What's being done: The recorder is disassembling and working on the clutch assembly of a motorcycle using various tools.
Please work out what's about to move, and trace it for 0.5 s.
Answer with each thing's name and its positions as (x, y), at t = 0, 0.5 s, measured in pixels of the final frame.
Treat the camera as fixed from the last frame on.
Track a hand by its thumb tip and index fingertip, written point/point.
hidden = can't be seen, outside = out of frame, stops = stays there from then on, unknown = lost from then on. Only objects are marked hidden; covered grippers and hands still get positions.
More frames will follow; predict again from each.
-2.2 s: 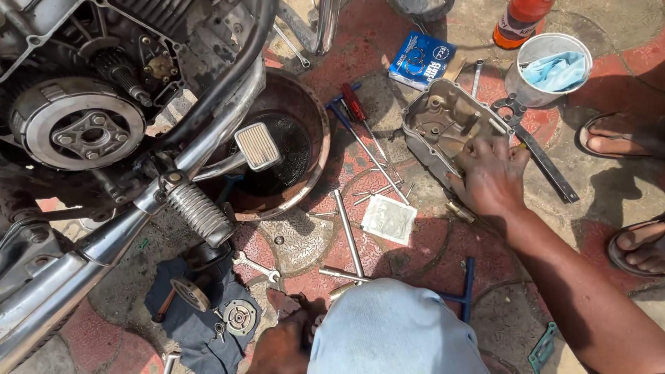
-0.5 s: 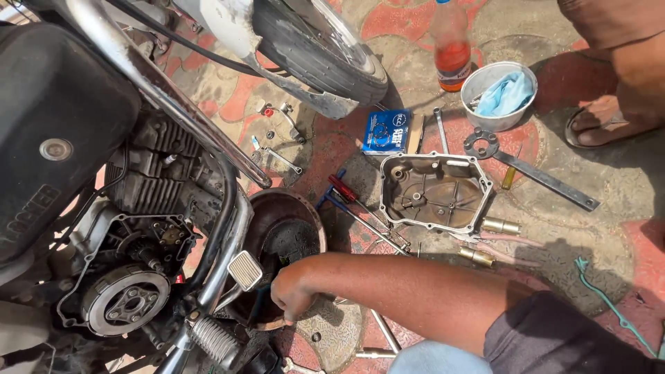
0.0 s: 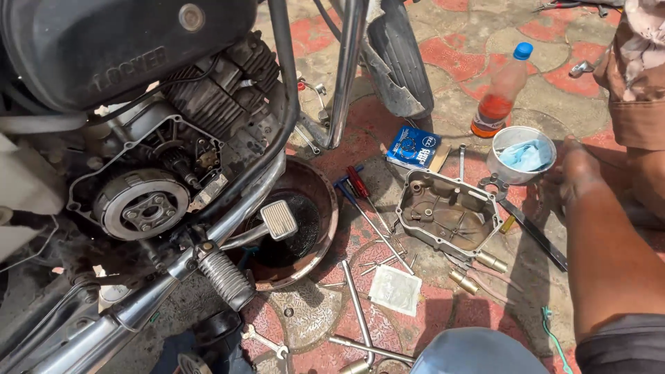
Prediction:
right hand: (564, 140)/(547, 151) outside/(319, 371)

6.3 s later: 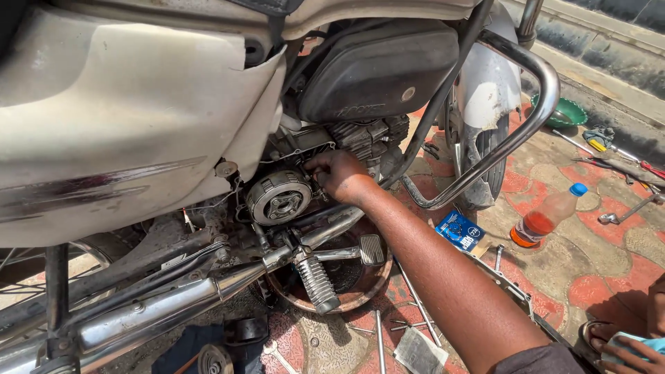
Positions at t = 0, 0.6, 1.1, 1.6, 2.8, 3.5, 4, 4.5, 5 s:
T-handle socket wrench with blue grip: hidden hidden hidden hidden hidden outside outside outside (363, 325)
right hand: (316, 178)/(307, 167) (318, 185)/(308, 172) (317, 185)/(309, 169) (320, 186)/(312, 167) (563, 347)/(552, 329) unknown

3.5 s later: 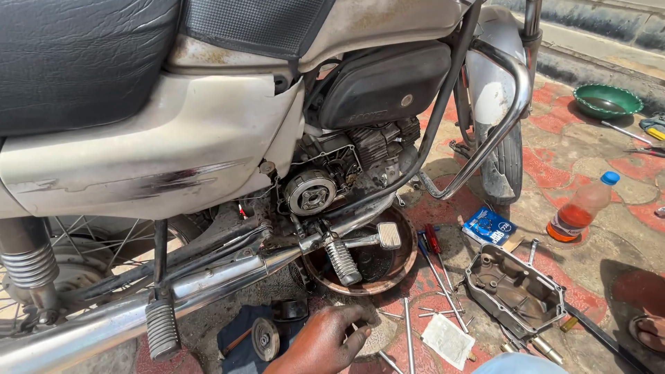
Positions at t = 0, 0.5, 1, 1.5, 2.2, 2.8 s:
T-handle socket wrench with blue grip: (392, 364) (392, 364) (408, 332) (368, 263) (360, 257) (366, 262)
left hand: (369, 335)/(373, 326) (359, 345)/(365, 332) (362, 346)/(369, 333) (369, 239)/(376, 225) (341, 213)/(350, 210) (349, 234)/(371, 238)

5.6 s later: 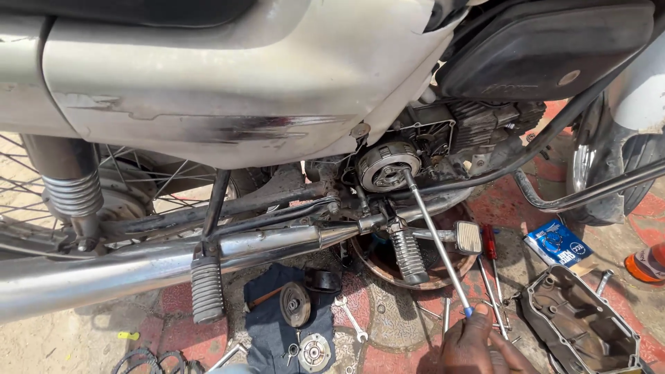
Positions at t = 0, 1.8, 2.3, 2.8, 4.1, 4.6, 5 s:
T-handle socket wrench with blue grip: (449, 268) hidden hidden (403, 280) (402, 257) (399, 254) (395, 257)

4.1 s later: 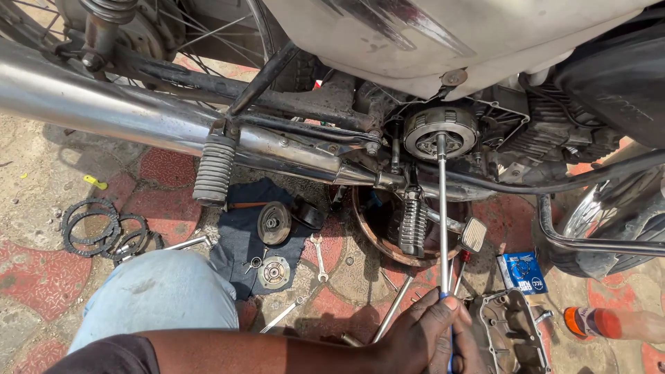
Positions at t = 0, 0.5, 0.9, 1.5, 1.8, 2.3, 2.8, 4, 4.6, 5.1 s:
T-handle socket wrench with blue grip: (444, 249) (444, 246) (442, 249) (452, 284) (451, 268) (453, 270) (450, 275) (470, 283) (482, 290) (471, 288)
left hand: (450, 304)/(466, 323) (451, 304)/(459, 326) (456, 303)/(460, 317) (470, 291)/(464, 289) (463, 274)/(461, 267) (463, 285)/(471, 289) (471, 308)/(471, 316) (489, 294)/(491, 290) (481, 306)/(509, 313) (472, 297)/(493, 318)

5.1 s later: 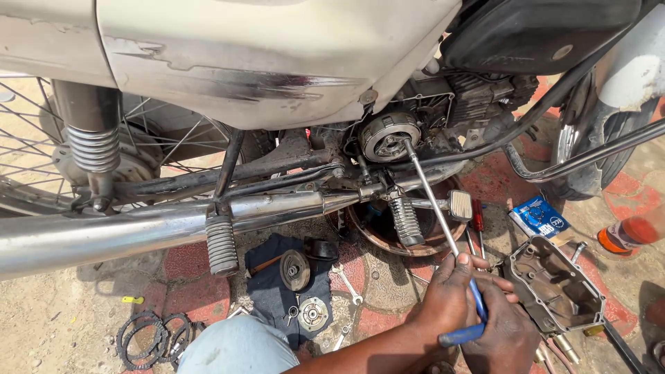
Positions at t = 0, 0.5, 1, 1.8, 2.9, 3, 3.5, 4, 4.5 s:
T-handle socket wrench with blue grip: (452, 244) (428, 249) (417, 243) (430, 234) (413, 231) (409, 231) (407, 228) (419, 239) (411, 238)
left hand: (455, 251)/(479, 262) (425, 235)/(435, 233) (418, 246)/(436, 244) (436, 230)/(448, 229) (417, 228)/(428, 224) (417, 235)/(431, 236) (418, 236)/(429, 238) (422, 232)/(428, 238) (416, 232)/(423, 234)
right hand: (459, 296)/(475, 280) (445, 299)/(454, 293) (432, 298)/(439, 289) (448, 300)/(458, 290) (432, 298)/(446, 277) (429, 299)/(446, 276) (411, 308)/(439, 282) (435, 298)/(447, 286) (431, 298)/(437, 288)

